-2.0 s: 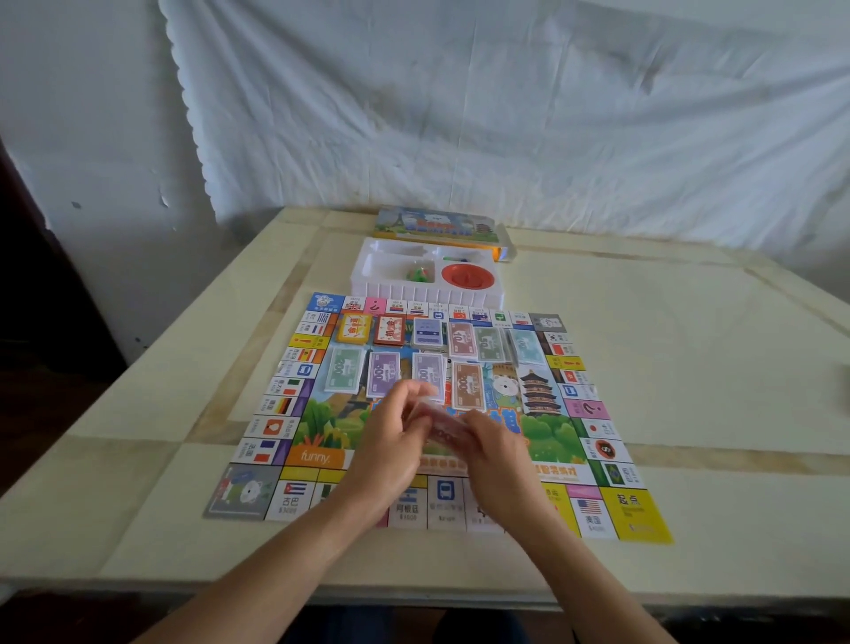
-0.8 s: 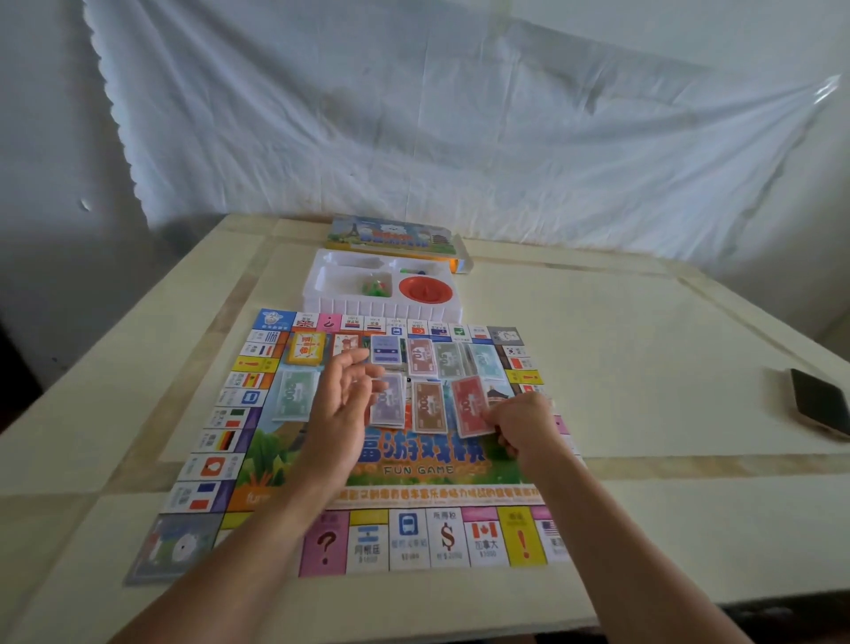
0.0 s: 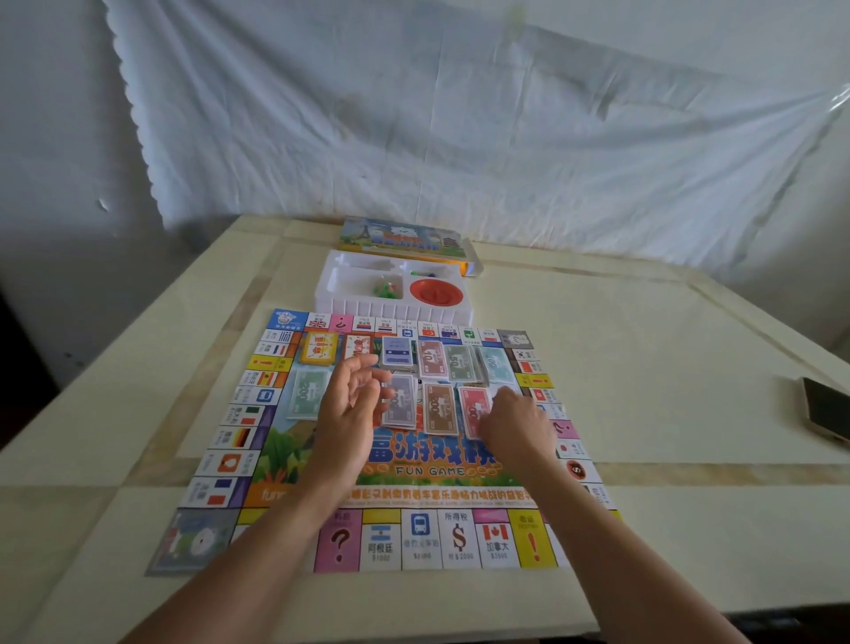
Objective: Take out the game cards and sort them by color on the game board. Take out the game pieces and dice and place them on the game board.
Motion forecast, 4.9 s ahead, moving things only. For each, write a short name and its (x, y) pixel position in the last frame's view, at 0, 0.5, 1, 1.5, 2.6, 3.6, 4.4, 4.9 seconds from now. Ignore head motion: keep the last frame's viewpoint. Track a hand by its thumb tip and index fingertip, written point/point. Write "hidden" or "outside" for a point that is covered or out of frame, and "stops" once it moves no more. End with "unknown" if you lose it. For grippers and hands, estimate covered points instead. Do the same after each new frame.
clear plastic bag: (386, 287) (386, 287) (380, 286) (372, 249) (408, 511) (404, 484) (324, 453) (319, 440)
pile of green house pieces: (385, 291) (385, 291) (379, 291) (372, 260) (408, 527) (400, 490) (333, 450) (326, 444)
pile of red house pieces: hidden hidden hidden (369, 242) hidden (390, 475) (312, 457) hidden
left hand: (371, 376)/(381, 360) (333, 285)/(350, 276) (346, 291)/(360, 288) (353, 242)/(353, 238) (411, 467)/(408, 484) (380, 451)/(395, 449) (326, 497)/(326, 424) (326, 469)/(318, 425)
right hand: (499, 414)/(495, 416) (422, 286)/(420, 301) (389, 279)/(395, 279) (379, 251)/(378, 257) (403, 493)/(411, 502) (434, 461)/(435, 470) (357, 445)/(346, 418) (327, 429)/(332, 385)

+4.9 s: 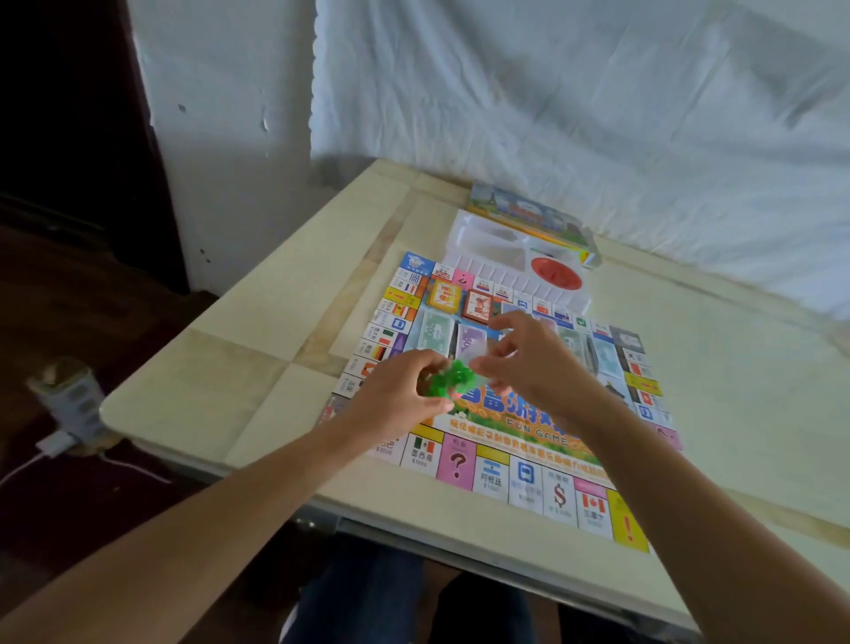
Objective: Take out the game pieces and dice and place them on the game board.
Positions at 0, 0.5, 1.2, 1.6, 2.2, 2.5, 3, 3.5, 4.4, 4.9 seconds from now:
clear plastic bag: (465, 372) (467, 361) (477, 353) (499, 321) (511, 258) (508, 242) (486, 255) (500, 251) stops
pile of green house pieces: (452, 380) (447, 384) (437, 388) (432, 398) (432, 398) (432, 398) (432, 398) (432, 398) (437, 395) (442, 397)
left hand: (455, 399)/(452, 361) (466, 413)/(459, 361) (466, 411)/(457, 352) (470, 319)/(458, 286) (491, 257)/(511, 239) (491, 243)/(501, 229) (467, 239)/(478, 244) (456, 303)/(470, 297) (419, 402)/(413, 392) (410, 420)/(412, 417)
right hand: (471, 365)/(480, 328) (493, 341)/(480, 316) (508, 329)/(495, 305) (546, 322)/(547, 293) (541, 274)/(540, 257) (532, 252)/(525, 238) (509, 261)/(500, 261) (501, 317)/(490, 312) (454, 416)/(448, 398) (466, 440)/(465, 433)

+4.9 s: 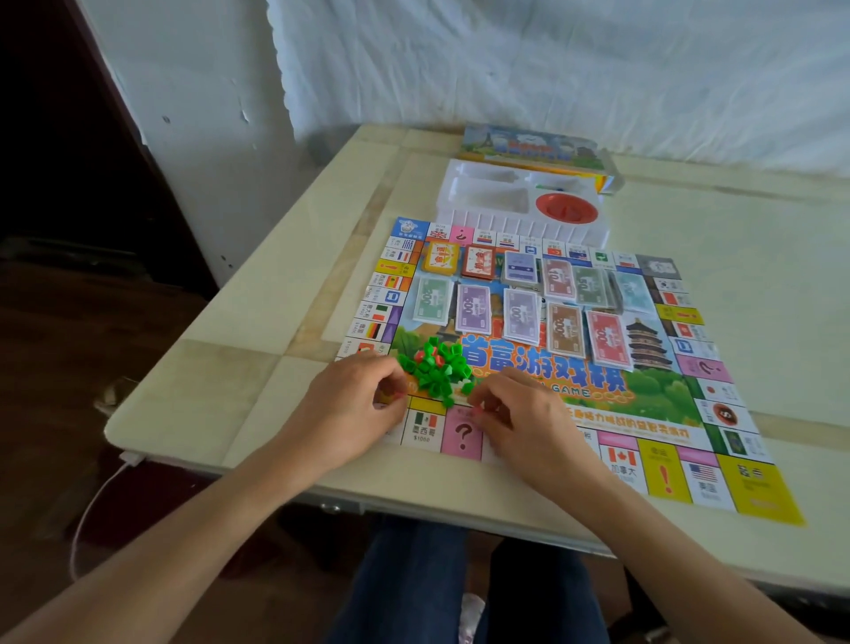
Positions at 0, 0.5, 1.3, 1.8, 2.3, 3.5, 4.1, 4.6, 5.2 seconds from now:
pile of red house pieces: (430, 359) (430, 359) (430, 359) (430, 359) (430, 359) (500, 399) (490, 404) (503, 385) (504, 392)
left hand: (407, 397)/(407, 394) (424, 349)/(438, 331) (421, 350)/(429, 346) (432, 350)/(426, 349) (443, 350)/(429, 347) (474, 364)/(478, 343) (480, 388)/(480, 367) (430, 401)/(436, 314) (436, 401)/(439, 321)
right hand: (470, 408)/(468, 402) (480, 374)/(468, 359) (437, 354)/(420, 337) (436, 353)/(429, 349) (509, 367)/(492, 363) (497, 367)/(490, 347) (464, 407)/(480, 402) (465, 381)/(466, 329) (436, 387)/(431, 329)

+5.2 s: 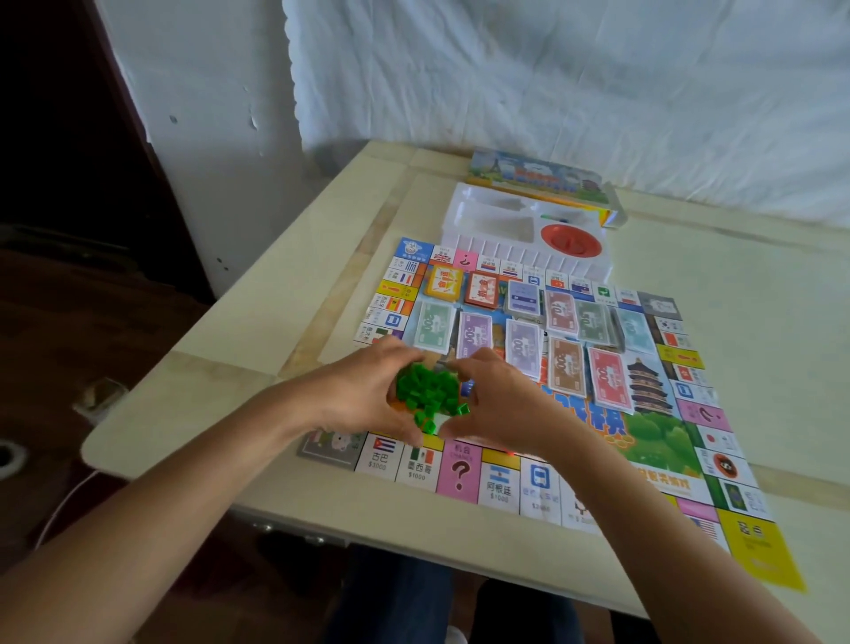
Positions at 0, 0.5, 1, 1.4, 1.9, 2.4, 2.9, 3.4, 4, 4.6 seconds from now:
pile of green house pieces: (429, 393) (426, 388) (448, 405) (439, 403) (457, 397) (449, 400) stops
pile of red house pieces: (504, 430) (504, 436) (501, 424) (490, 404) stops
left hand: (434, 436)/(441, 351) (433, 417)/(441, 351) (476, 429)/(471, 397) (459, 413)/(459, 402) (476, 402)/(470, 391) (485, 360)/(479, 353) (535, 209)/(546, 206) (550, 225)/(549, 220) (547, 229)/(540, 207) (547, 228)/(540, 206)
right hand: (435, 421)/(432, 359) (455, 390)/(451, 348) (484, 428)/(479, 405) (471, 399)/(472, 392) (490, 402)/(486, 378) (517, 377)/(508, 352) (603, 228)/(585, 224) (566, 216)/(561, 220) (534, 207)/(536, 216) (552, 206)/(550, 208)

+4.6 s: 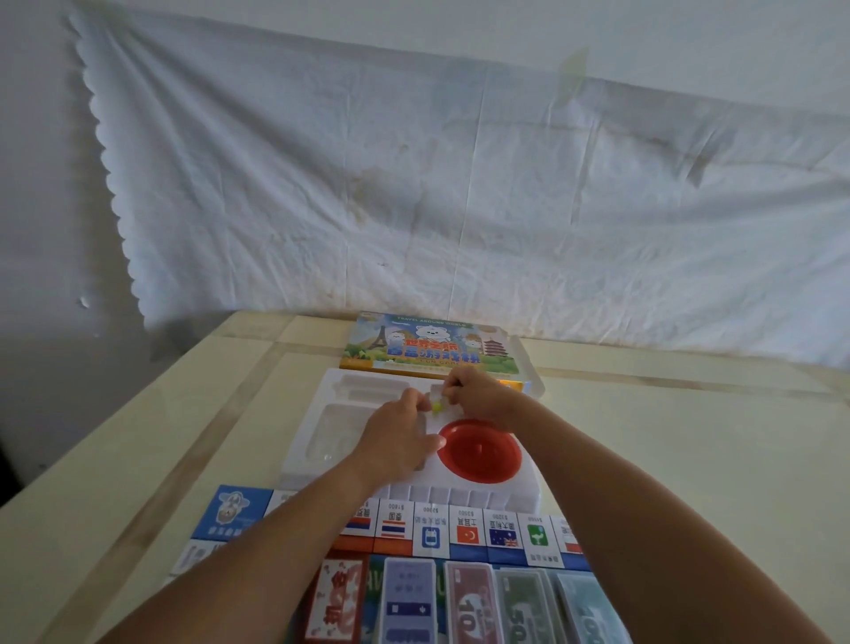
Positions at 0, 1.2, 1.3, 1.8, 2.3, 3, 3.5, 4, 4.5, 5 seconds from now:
yellow pawn: (437, 408) (446, 392) (450, 373) outside hidden outside hidden hidden hidden hidden
green pawn: hidden (384, 409) (383, 402) outside hidden hidden hidden hidden hidden hidden
blue pawn: hidden (396, 422) (394, 415) outside hidden hidden hidden hidden hidden hidden
orange-red pawn: hidden (383, 428) (382, 422) outside hidden hidden hidden hidden hidden hidden
left hand: (444, 432)/(431, 400) (391, 393)/(416, 398) (389, 387)/(415, 392) (484, 643)/outside unknown
right hand: (449, 392)/(446, 397) (463, 389)/(448, 386) (459, 380)/(453, 381) outside unknown

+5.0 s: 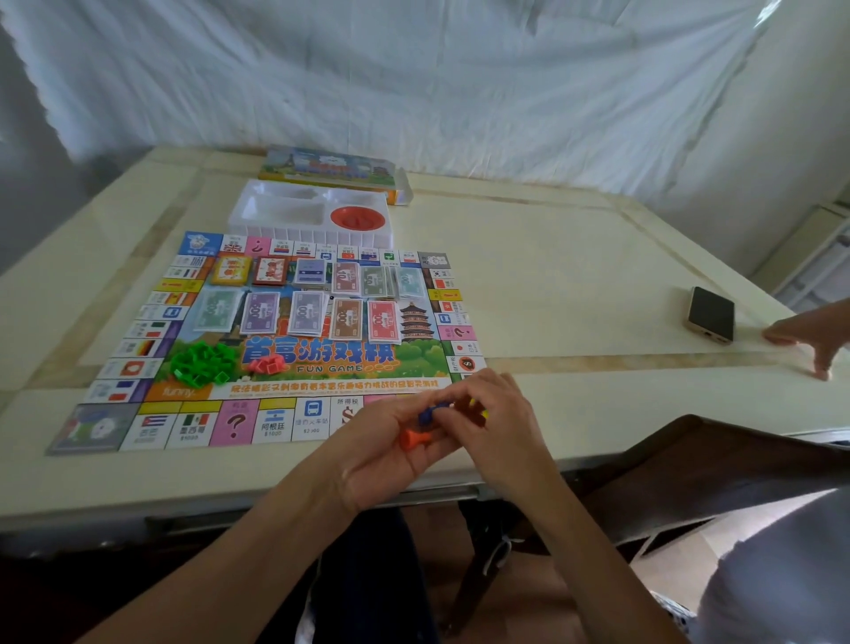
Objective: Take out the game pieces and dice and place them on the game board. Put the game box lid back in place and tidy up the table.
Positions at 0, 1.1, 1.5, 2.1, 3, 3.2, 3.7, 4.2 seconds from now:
blue pawn: (428, 416) (470, 420) (470, 420) (470, 420) hidden hidden hidden hidden
orange-red pawn: (414, 437) (394, 418) (425, 444) (489, 421) hidden hidden hidden hidden
left hand: (445, 395)/(471, 399) (415, 411)/(429, 371) (452, 436)/(466, 361) (401, 402)/(411, 365) (319, 211)/(333, 199) (323, 207)/(325, 197) (349, 218)/(332, 212) (326, 209)/(324, 206)
right hand: (433, 404)/(431, 397) (472, 403)/(481, 389) (436, 432)/(427, 433) (485, 412)/(492, 411) (380, 215)/(369, 213) (378, 213)/(372, 216) (370, 211)/(369, 208) (369, 215)/(366, 211)

